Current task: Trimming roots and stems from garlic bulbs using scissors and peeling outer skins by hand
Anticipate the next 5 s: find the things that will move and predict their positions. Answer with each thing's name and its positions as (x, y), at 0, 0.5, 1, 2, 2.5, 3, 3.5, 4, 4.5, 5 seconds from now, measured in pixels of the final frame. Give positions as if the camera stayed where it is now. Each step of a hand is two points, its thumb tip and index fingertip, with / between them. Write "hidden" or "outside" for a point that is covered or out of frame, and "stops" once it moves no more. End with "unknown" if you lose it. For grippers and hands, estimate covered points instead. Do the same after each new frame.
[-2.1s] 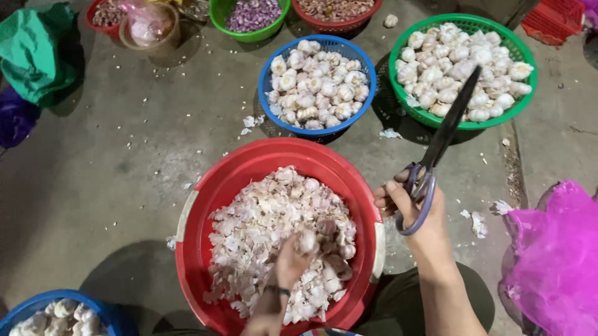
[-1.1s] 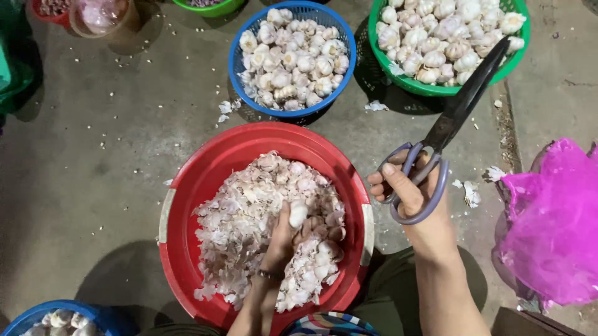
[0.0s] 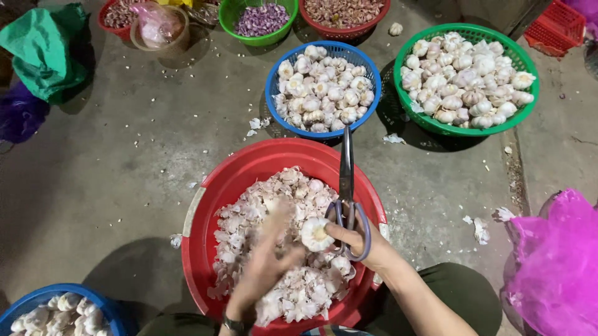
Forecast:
large scissors with purple handles: (347, 196) (339, 199) (325, 217) (314, 226) (317, 220) (338, 204) (309, 223) (300, 239) (328, 211) (332, 210)
white garlic bulb: (316, 234) (303, 234) (301, 220) (307, 243) (305, 237) (301, 242) (294, 248) (295, 253) (306, 249) (309, 251)
left hand: (302, 244)/(279, 197) (306, 250)/(301, 218) (302, 243)/(300, 223) (302, 242)/(312, 239) (305, 244)/(304, 220) (286, 238)/(308, 226) (275, 230)/(305, 237) (296, 243)/(317, 248) (291, 236)/(317, 232) (295, 250)/(309, 240)
right hand: (323, 230)/(328, 224) (320, 236)/(324, 225) (316, 245)/(324, 238) (316, 248)/(321, 236) (316, 244)/(326, 234) (332, 228)/(332, 218) (304, 250)/(313, 233) (307, 257)/(313, 239) (313, 233)/(320, 228) (328, 232)/(329, 222)

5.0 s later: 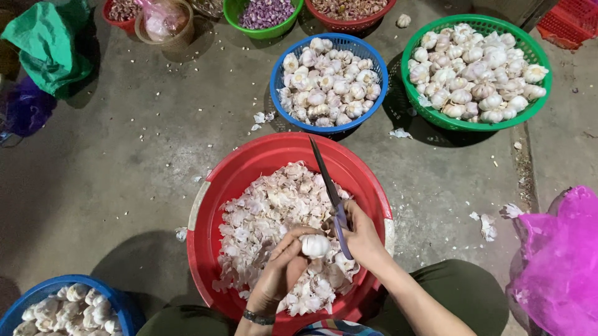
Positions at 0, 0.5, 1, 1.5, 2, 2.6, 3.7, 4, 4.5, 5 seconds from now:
large scissors with purple handles: (337, 205) (326, 213) (327, 218) (328, 208) (327, 209) (300, 223) (423, 169) (415, 163) (410, 166) (404, 167)
white garlic bulb: (315, 246) (316, 248) (323, 250) (314, 242) (312, 238) (304, 238) (239, 65) stops
left hand: (300, 244)/(314, 235) (334, 262)/(313, 213) (319, 240)/(317, 252) (280, 221)/(271, 196) (298, 250)/(303, 224) (273, 247)/(284, 230) (336, 197)/(340, 196) (333, 196)/(331, 193) (322, 213)/(324, 208) (328, 219)/(329, 201)
right hand: (333, 227)/(334, 217) (315, 233)/(333, 214) (318, 226)/(321, 229) (316, 229)/(326, 228) (317, 235)/(324, 226) (288, 254)/(300, 237) (377, 196)/(381, 191) (370, 202)/(378, 190) (371, 205)/(374, 192) (363, 193)/(368, 189)

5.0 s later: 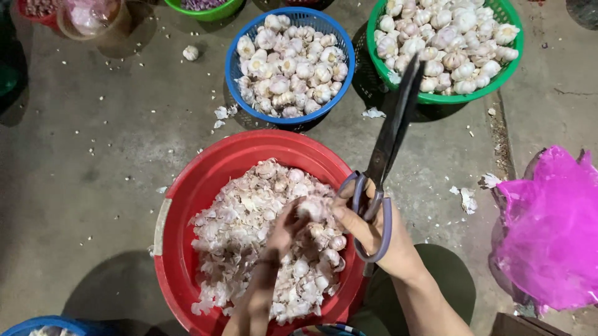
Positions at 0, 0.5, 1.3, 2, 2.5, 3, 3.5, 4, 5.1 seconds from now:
large scissors with purple handles: (377, 174) (336, 182) (292, 217) (286, 215) (289, 208) (285, 214) (286, 221) (270, 227) (281, 222)
white garlic bulb: (312, 209) (268, 244) (255, 258) (258, 264) (259, 257) (253, 256) (258, 262) (223, 269) hidden
left hand: (307, 219)/(306, 199) (253, 235)/(269, 219) (265, 279)/(255, 236) (253, 278)/(258, 243) (255, 265)/(246, 235) (238, 269)/(244, 235) (246, 261)/(262, 243) (214, 261)/(237, 261) (223, 249)/(240, 242)
right hand: (334, 209)/(339, 201) (306, 223)/(314, 211) (279, 239)/(285, 230) (268, 262)/(274, 250) (268, 257)/(276, 242) (269, 260)/(275, 242) (276, 256)/(278, 245) (264, 269)/(274, 255) (287, 252)/(283, 240)

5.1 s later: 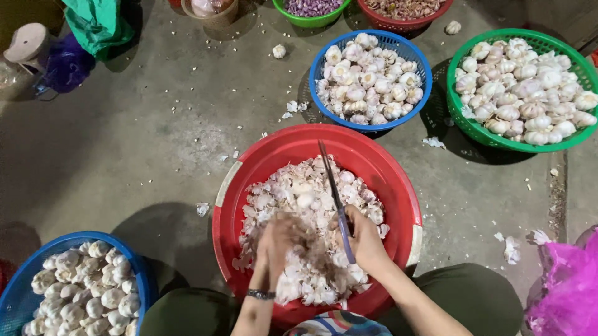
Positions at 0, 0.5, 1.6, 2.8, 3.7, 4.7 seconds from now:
large scissors with purple handles: (339, 207) (470, 184) (487, 177) (485, 176) (418, 185) (352, 198)
white garlic bulb: hidden hidden hidden (361, 89) (432, 55) (432, 55)
left hand: (278, 217)/(292, 217) (309, 210)/(309, 202) (345, 200)/(346, 204) (336, 143)/(334, 137) (332, 212)/(333, 203) (322, 222)/(317, 205)
right hand: (337, 235)/(337, 223) (426, 198)/(424, 203) (442, 195)/(442, 198) (442, 193)/(437, 197) (387, 205)/(392, 202) (336, 216)/(338, 216)

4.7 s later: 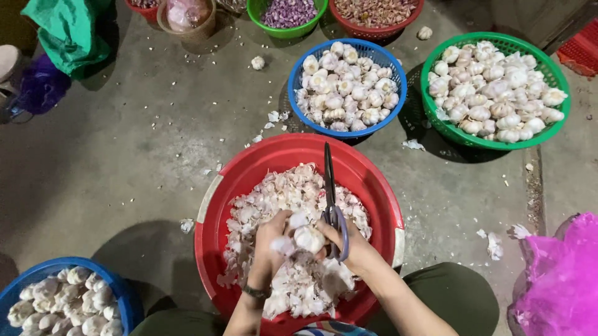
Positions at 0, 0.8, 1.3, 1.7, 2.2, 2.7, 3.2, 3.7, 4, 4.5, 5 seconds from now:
large scissors with purple handles: (331, 203) (378, 189) (481, 187) (469, 186) (441, 189) (389, 196) (355, 201) (337, 203) (339, 201) (330, 211) (331, 211)
left hand: (303, 229)/(298, 212) (309, 205)/(321, 208) (360, 240)/(363, 225) (333, 251)/(325, 240) (336, 212)/(337, 207) (369, 234)/(368, 215) (316, 217)/(328, 213) (294, 225)/(305, 223) (307, 254)/(303, 218) (303, 243)/(300, 220) (301, 244)/(305, 225)
right hand: (316, 223)/(319, 223) (357, 208)/(357, 209) (443, 203)/(439, 203) (436, 206)/(432, 205) (411, 208)/(409, 214) (404, 184)/(412, 207) (342, 230)/(351, 210) (324, 240)/(327, 227) (321, 236)/(328, 218) (315, 243)/(330, 229) (331, 241)/(330, 229)

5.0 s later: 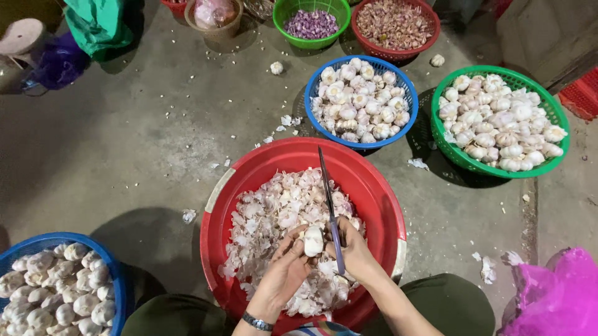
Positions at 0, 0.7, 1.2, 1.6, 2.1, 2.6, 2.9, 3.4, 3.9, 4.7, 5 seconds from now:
large scissors with purple handles: (333, 217) (316, 222) (308, 237) (301, 237) (302, 245) (299, 242) (302, 247) (300, 242) (306, 244) (312, 236) (301, 240)
white garlic bulb: (313, 241) (306, 244) (258, 216) (253, 211) (251, 213) (250, 213) (248, 212) (261, 217) (264, 218) (269, 223) (264, 231)
left hand: (301, 245)/(307, 228) (314, 246)/(304, 230) (241, 215)/(255, 198) (240, 216)/(241, 194) (242, 219)/(243, 197) (240, 219)/(240, 200) (239, 218)/(239, 200) (253, 223)/(251, 209) (263, 225)/(256, 204) (272, 233)/(261, 209) (266, 236)/(264, 217)
right hand: (329, 246)/(329, 234) (312, 250)/(320, 241) (301, 258)/(324, 252) (296, 262)/(320, 240) (295, 268)/(321, 256) (296, 263)/(323, 251) (296, 268)/(322, 259) (295, 264)/(320, 253) (298, 261)/(318, 257) (303, 254)/(321, 253) (297, 263)/(320, 238)

